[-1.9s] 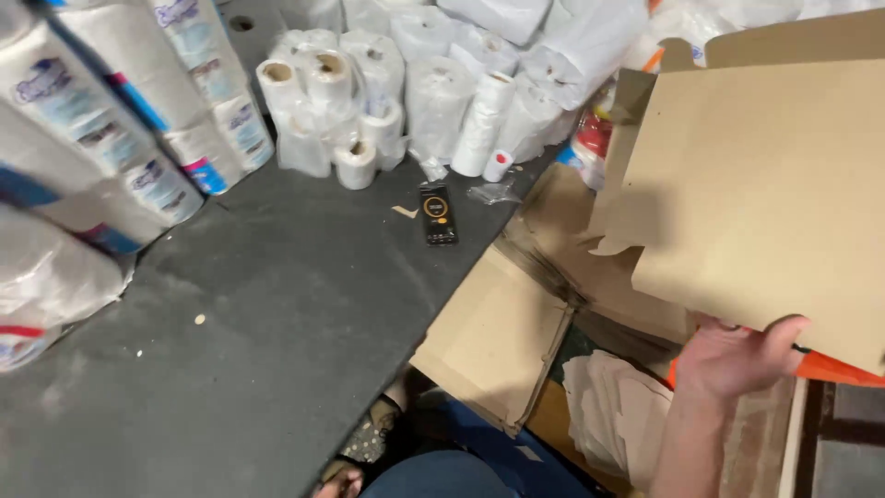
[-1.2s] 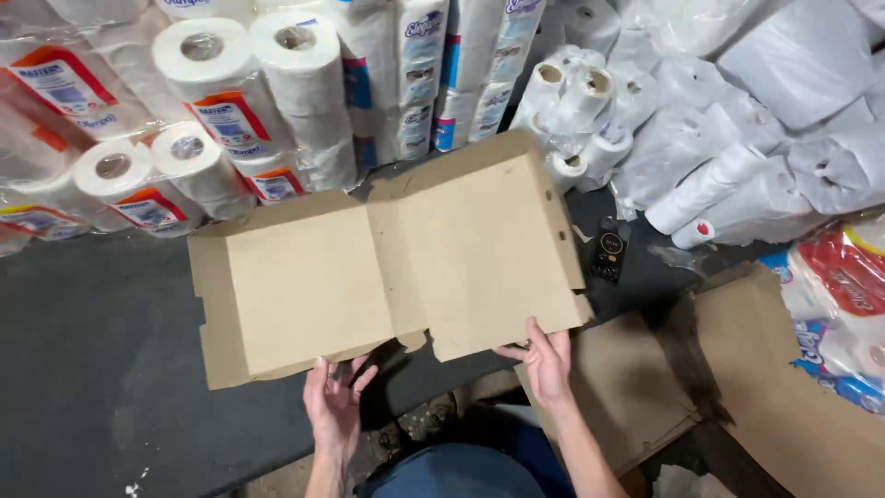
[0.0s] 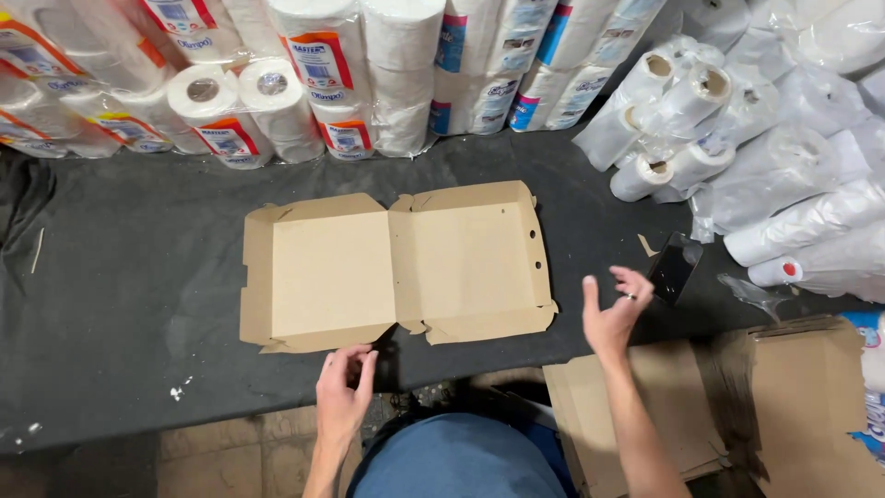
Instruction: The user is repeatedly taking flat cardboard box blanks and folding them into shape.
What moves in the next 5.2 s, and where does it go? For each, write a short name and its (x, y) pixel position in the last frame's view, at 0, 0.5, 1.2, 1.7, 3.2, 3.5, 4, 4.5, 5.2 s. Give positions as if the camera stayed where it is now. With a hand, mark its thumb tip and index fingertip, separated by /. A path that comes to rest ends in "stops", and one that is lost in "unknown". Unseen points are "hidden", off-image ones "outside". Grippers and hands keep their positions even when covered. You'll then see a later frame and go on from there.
brown cardboard clamshell box: (396, 268) (396, 266) (407, 259) (408, 248) (448, 245) (440, 246) (440, 248) (452, 250) (408, 272)
left hand: (370, 357)/(367, 350) (399, 345)/(398, 320) (426, 317)/(425, 311) (432, 316)/(434, 317) (324, 364)/(333, 358) (326, 354)/(334, 345) (356, 337)/(361, 329) (395, 364)/(381, 372) (369, 378)/(386, 353)
right hand: (590, 280)/(617, 271) (454, 324)/(453, 322) (452, 310)/(452, 311) (446, 310)/(441, 305) (384, 341)/(381, 335) (384, 331)/(379, 329) (384, 330)/(379, 328) (423, 351)/(445, 354) (510, 305)/(495, 274)

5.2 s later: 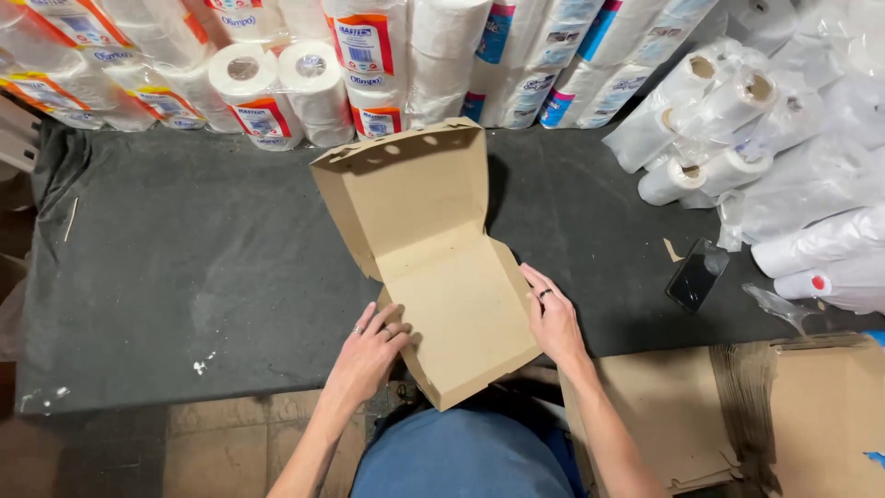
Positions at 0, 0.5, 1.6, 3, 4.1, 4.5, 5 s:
brown cardboard clamshell box: (431, 263) (371, 249) (376, 250) (445, 247) (435, 247) (436, 245) (442, 221)
left hand: (388, 365)/(407, 342) (447, 323)/(437, 318) (450, 307)/(448, 306) (418, 310)/(406, 316) (406, 313)/(406, 314) (401, 328)/(395, 318) (399, 372)/(411, 353)
right hand: (535, 301)/(522, 269) (482, 355)/(493, 327) (493, 309)/(490, 294) (450, 317)/(450, 310) (427, 322)/(435, 324) (431, 318)/(440, 322) (480, 282)/(482, 264)

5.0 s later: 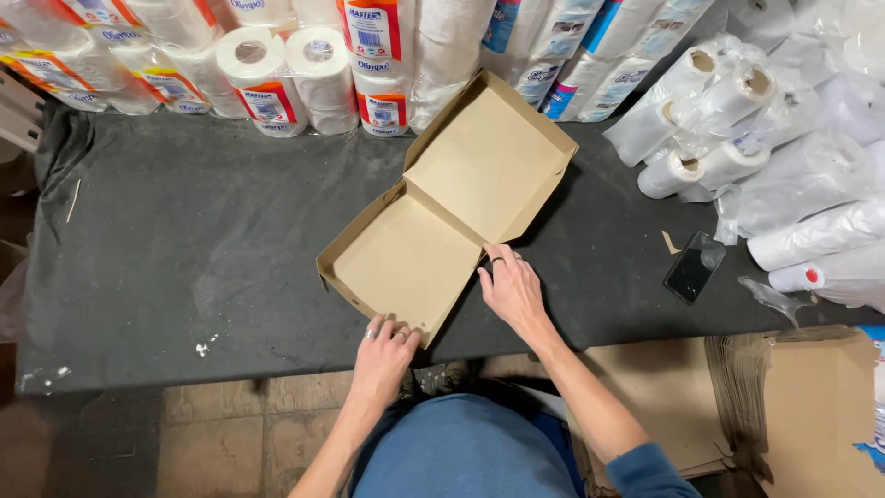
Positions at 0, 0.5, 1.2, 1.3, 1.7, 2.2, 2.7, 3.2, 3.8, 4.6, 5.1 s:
brown cardboard clamshell box: (445, 210) (484, 213) (463, 202) (459, 201) (462, 200) (460, 199) (460, 197) (459, 199) (457, 200) (459, 199) (458, 250)
left hand: (400, 359)/(412, 340) (475, 357)/(485, 353) (460, 334)/(471, 321) (473, 326)/(474, 317) (486, 309)/(473, 315) (472, 316)/(470, 315) (408, 325)/(402, 312) (395, 317)/(397, 314) (404, 322)/(405, 321) (393, 327)/(402, 325) (399, 314)/(406, 304)
right hand: (482, 270)/(484, 253) (519, 245)/(524, 226) (503, 241)/(503, 219) (505, 258)/(506, 244) (508, 318)/(508, 313) (494, 319)/(491, 305) (498, 315)/(494, 306) (494, 315)/(489, 304) (494, 318)/(487, 309) (510, 222)/(523, 195) (541, 257)/(531, 243)

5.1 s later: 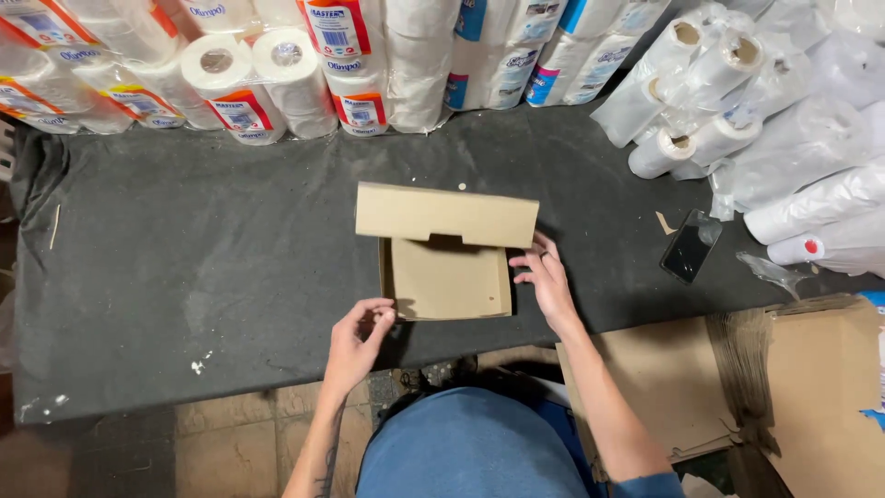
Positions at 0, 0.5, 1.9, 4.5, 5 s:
brown cardboard clamshell box: (445, 246) (444, 257) (178, 252) hidden hidden
brown cardboard clamshell box: hidden hidden hidden (852, 428) outside
left hand: (390, 316)/(396, 306) (387, 292)/(366, 290) (179, 314)/(176, 315) unknown
right hand: (530, 247)/(520, 234) (510, 285)/(518, 280) (440, 344)/(433, 329) (750, 371)/(770, 373) outside

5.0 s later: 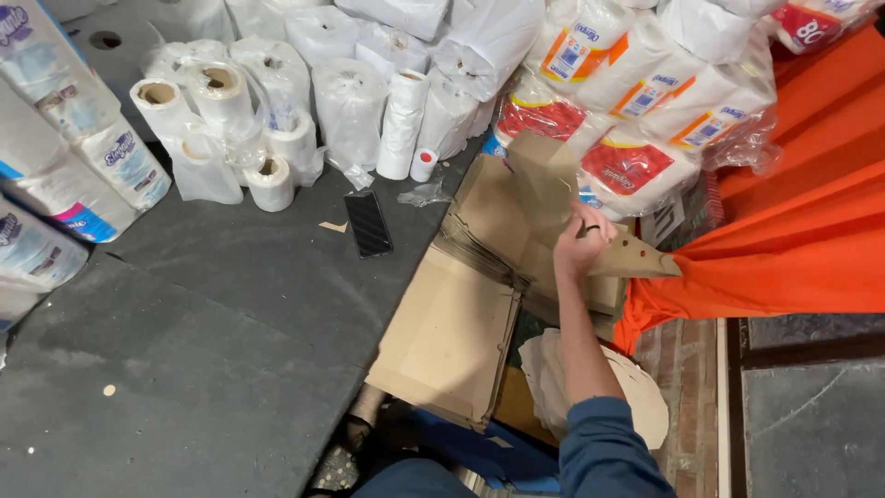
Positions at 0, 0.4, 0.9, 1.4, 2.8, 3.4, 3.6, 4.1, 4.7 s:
brown cardboard clamshell box: (574, 221) (328, 173) (140, 479) (145, 486) (127, 485) (107, 476) (105, 474) (135, 459) (155, 420)
right hand: (576, 216)/(568, 211) (395, 265)/(383, 269) outside outside (238, 456)/(238, 458) (221, 475)/(215, 475) (214, 485)/(210, 482) (231, 459)/(230, 460) outside

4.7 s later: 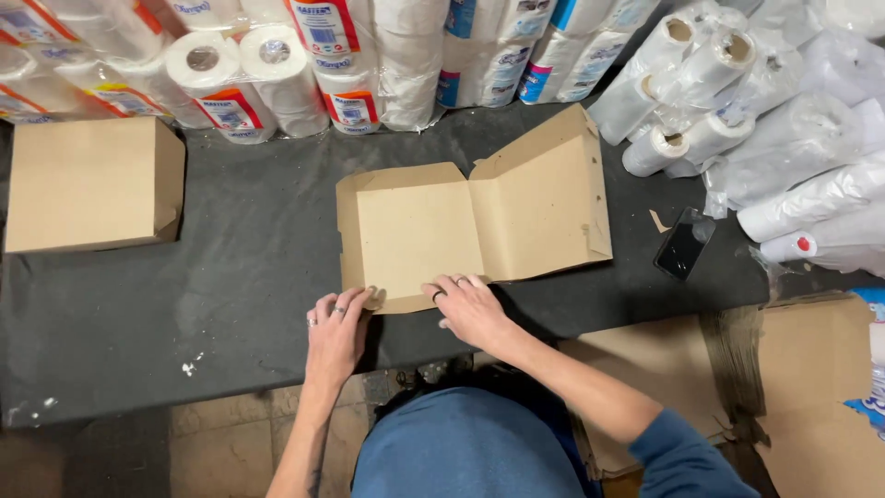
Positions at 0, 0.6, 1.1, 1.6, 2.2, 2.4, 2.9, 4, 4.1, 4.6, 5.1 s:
brown cardboard clamshell box: (478, 221) (468, 220) (467, 220) (475, 223) (437, 239) (415, 239) (386, 225) (381, 222) (381, 223) (381, 220) (388, 226)
left hand: (368, 318)/(371, 298) (348, 310)/(355, 303) (375, 298)/(378, 294) (383, 319)/(371, 322) (409, 358)/(424, 349) (380, 335)/(397, 320) (436, 315)/(425, 306) (456, 288)/(447, 284) (455, 288)/(449, 283) (370, 311)/(370, 285) (366, 293)/(368, 291)
right hand: (449, 316)/(436, 292) (413, 289)/(407, 288) (413, 290)/(411, 292) (433, 324)/(453, 321) (496, 307)/(499, 280) (509, 274)/(494, 257) (468, 341)/(472, 299) (494, 291)/(492, 287) (496, 294)/(496, 284) (456, 306)/(455, 294) (397, 294)/(400, 290)

